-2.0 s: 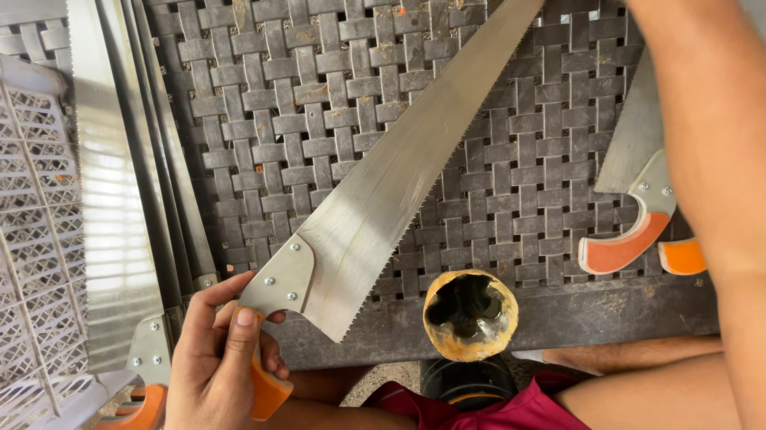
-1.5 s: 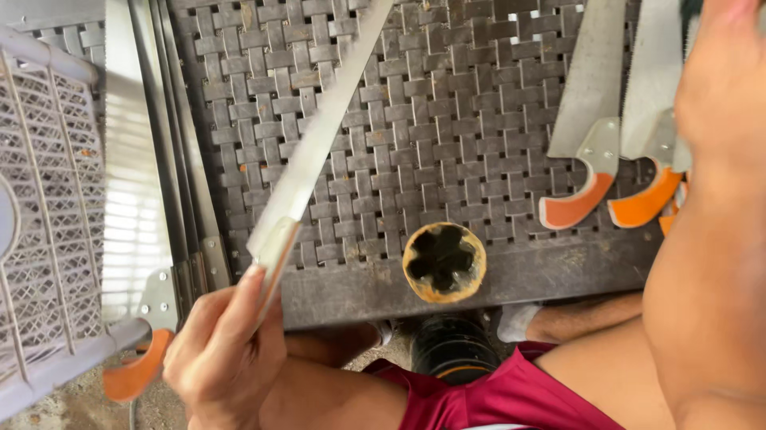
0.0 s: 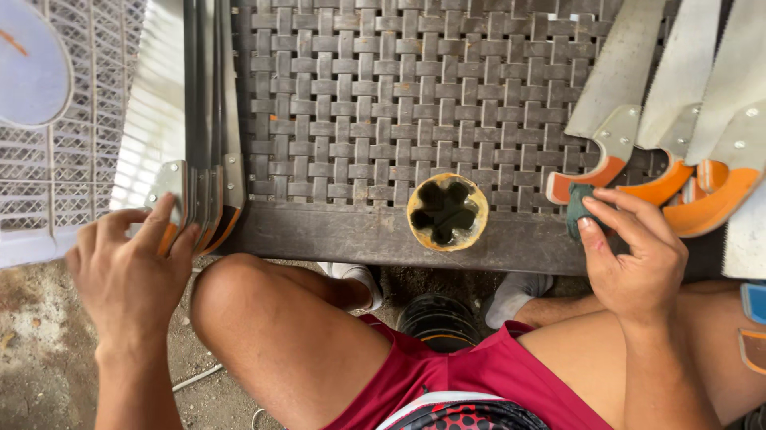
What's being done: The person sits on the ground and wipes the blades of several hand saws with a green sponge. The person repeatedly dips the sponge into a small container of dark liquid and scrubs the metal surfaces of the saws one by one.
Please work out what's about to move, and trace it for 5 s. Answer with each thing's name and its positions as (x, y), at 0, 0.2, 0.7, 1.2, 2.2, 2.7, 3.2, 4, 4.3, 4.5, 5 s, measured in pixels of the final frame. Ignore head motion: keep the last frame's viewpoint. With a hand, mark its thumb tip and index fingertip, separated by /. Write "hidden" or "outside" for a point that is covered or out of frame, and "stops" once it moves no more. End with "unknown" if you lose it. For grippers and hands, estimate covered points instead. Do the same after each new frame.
hand saw with reddish-orange handle: (610, 90) (610, 90) (620, 94) (641, 98) (607, 99) (508, 70) (383, 166) (392, 165) stops
green sponge: (579, 208) (597, 200) (707, 217) (720, 225) (715, 230) (673, 221) (493, 213) (502, 213) (509, 210) (505, 213) (523, 220)
small yellow-rimmed container: (448, 213) (448, 213) (448, 213) (482, 210) (499, 220) stops
left hand: (191, 230)/(164, 200) (212, 214)/(172, 179) (596, 195)/(590, 176) (539, 233)/(529, 147) (594, 192)/(588, 159) (451, 117)/(437, 120) (302, 225)/(313, 212) (326, 221)/(337, 209) (326, 222)/(335, 206) (324, 224)/(330, 201) (320, 226)/(328, 204)
right hand: (584, 221)/(593, 205) (601, 218)/(610, 202) (711, 239)/(741, 219) (724, 246)/(752, 225) (722, 251)/(746, 233) (667, 240)/(692, 215) (500, 239)/(490, 220) (514, 233)/(509, 215) (524, 229)/(518, 212) (525, 228)/(519, 212) (544, 231)/(541, 210)

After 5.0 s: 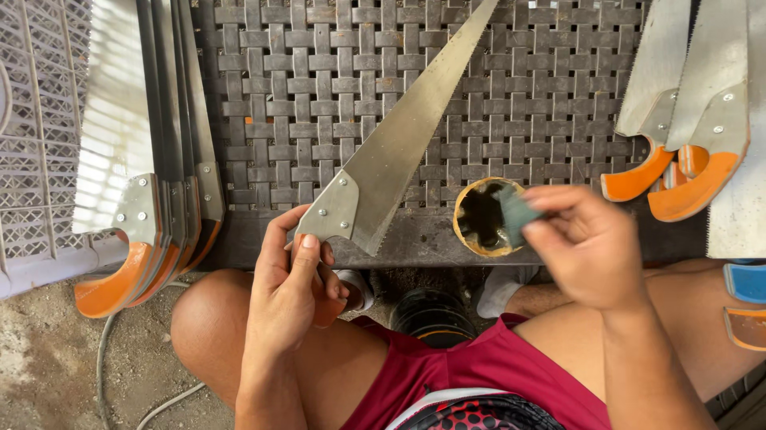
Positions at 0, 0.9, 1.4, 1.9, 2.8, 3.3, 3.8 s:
hand saw with reddish-orange handle: (383, 167) (377, 174) (382, 153) (378, 151) (375, 160) (383, 152) (378, 155)
green sponge: (516, 215) (379, 150) (487, 5) (460, 40) (401, 116) (486, 66) (595, 3)
left hand: (310, 235)/(315, 210) (309, 238)/(315, 212) (296, 245)/(300, 218) (289, 246)/(297, 221) (297, 250)/(302, 219) (285, 258)/(291, 230) (320, 297)/(350, 247)
right hand: (537, 225)/(533, 204) (394, 173)/(369, 155) (497, 21)/(482, 15) unknown

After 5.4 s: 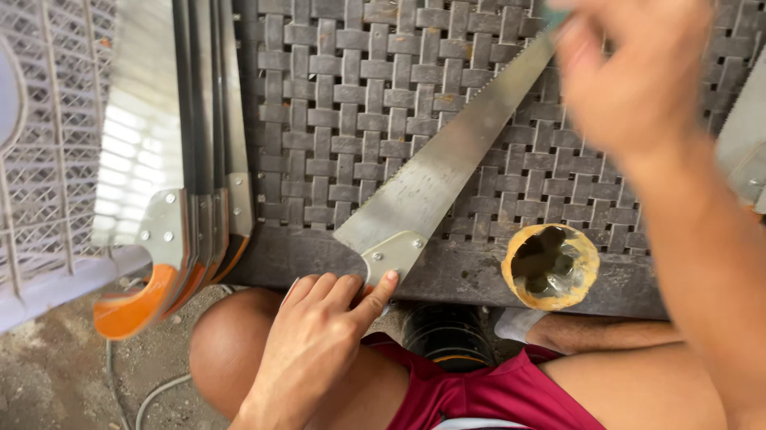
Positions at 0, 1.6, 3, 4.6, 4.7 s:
hand saw with reddish-orange handle: (421, 191) (419, 190) (423, 172) (365, 160) (365, 175)
green sponge: (554, 14) (533, 31) outside (764, 26) outside
left hand: (353, 316)/(388, 269) (353, 314)/(385, 271) (332, 283)/(327, 238) (265, 262)/(270, 233) (260, 261)/(268, 226)
right hand: (543, 81)/(525, 67) (561, 75)/(550, 66) (684, 41)/(686, 20) outside outside

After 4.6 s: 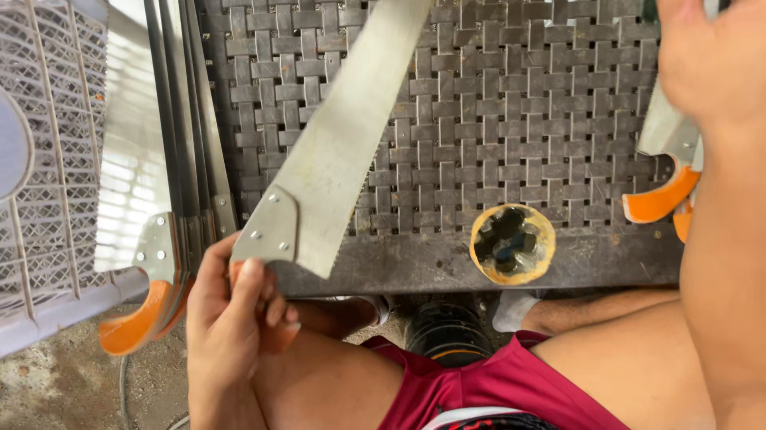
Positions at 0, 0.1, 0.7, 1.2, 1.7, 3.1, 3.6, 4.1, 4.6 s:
hand saw with reddish-orange handle: (329, 167) (330, 179) (310, 192) (111, 184) (127, 181) (136, 175) stops
narrow hand saw with bright orange handle: (664, 125) (664, 125) (664, 125) (664, 125) (664, 125) (715, 112) (492, 82) (422, 149) (415, 190)
green sponge: (652, 10) (668, 33) (633, 206) (621, 206) (619, 206) outside outside outside (555, 219)
left hand: (249, 268)/(253, 243) (244, 267)/(250, 237) (249, 298)/(250, 267) (151, 280)/(145, 264) (157, 275)/(121, 259) (735, 169)/(699, 160) (429, 142)/(434, 150) (333, 208)/(342, 218) (330, 264)/(338, 258)
right hand: (676, 33)/(679, 8) (682, 68)/(687, 40) (633, 217)/(644, 196) (618, 218)/(627, 199) (619, 218)/(630, 199) outside outside outside (557, 235)/(575, 212)

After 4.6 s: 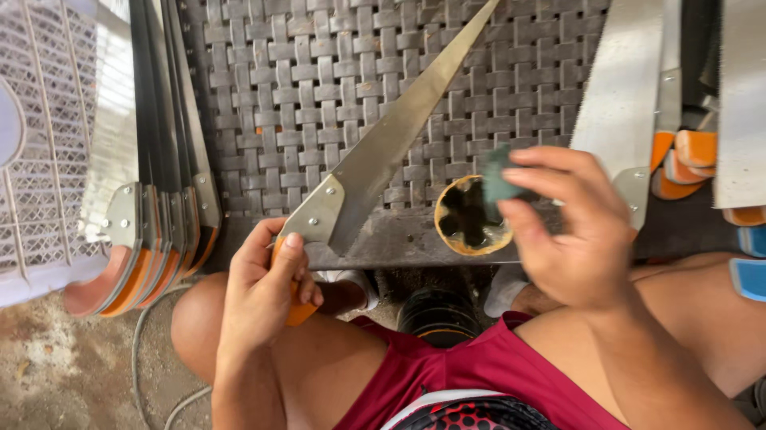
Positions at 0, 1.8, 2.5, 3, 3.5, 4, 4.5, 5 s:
narrow hand saw with bright orange handle: (373, 161) (360, 152) (357, 157) (365, 153) (369, 158) (387, 166) (366, 129) (377, 157)
green sponge: (500, 182) (546, 14) (361, 207) (458, 65) (529, 74) (639, 87) (358, 160) (466, 40)
left hand: (296, 235)/(308, 231) (283, 250)/(295, 216) (298, 260)/(298, 216) (290, 264)/(295, 224) (271, 237)/(295, 230) (320, 276)/(355, 212) (308, 275)/(358, 217) (293, 283)/(357, 231)
right hand: (504, 199)/(517, 174) (553, 56)/(544, 42) (380, 228)/(363, 212) (472, 75)/(464, 68) (646, 56)/(642, 45) (635, 120)/(639, 98) (380, 195)/(352, 171) (487, 54)/(473, 45)

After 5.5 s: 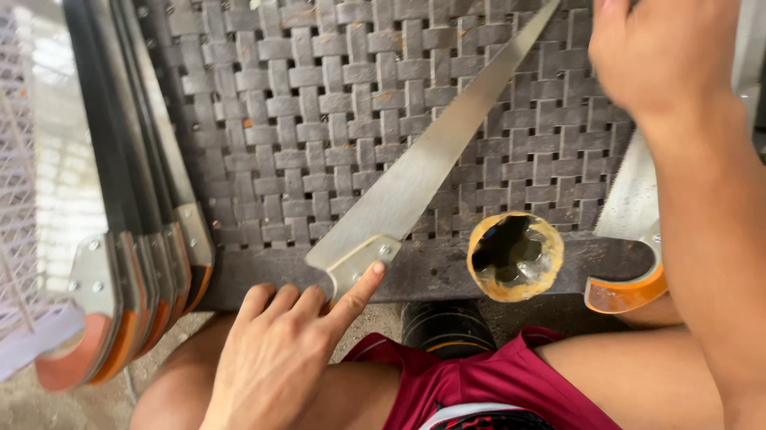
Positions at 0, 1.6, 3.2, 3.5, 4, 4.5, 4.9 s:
narrow hand saw with bright orange handle: (401, 191) (398, 191) (382, 211) (392, 193) (394, 188) (388, 198) (383, 201)
green sponge: hidden hidden (694, 43) (395, 177) (501, 14) (579, 6) (436, 145)
left hand: (307, 322)/(373, 254) (299, 321)/(369, 252) (342, 329)/(332, 276) (343, 326)/(335, 271) (338, 329)/(332, 274) (357, 325)/(362, 281) (347, 321)/(362, 274)

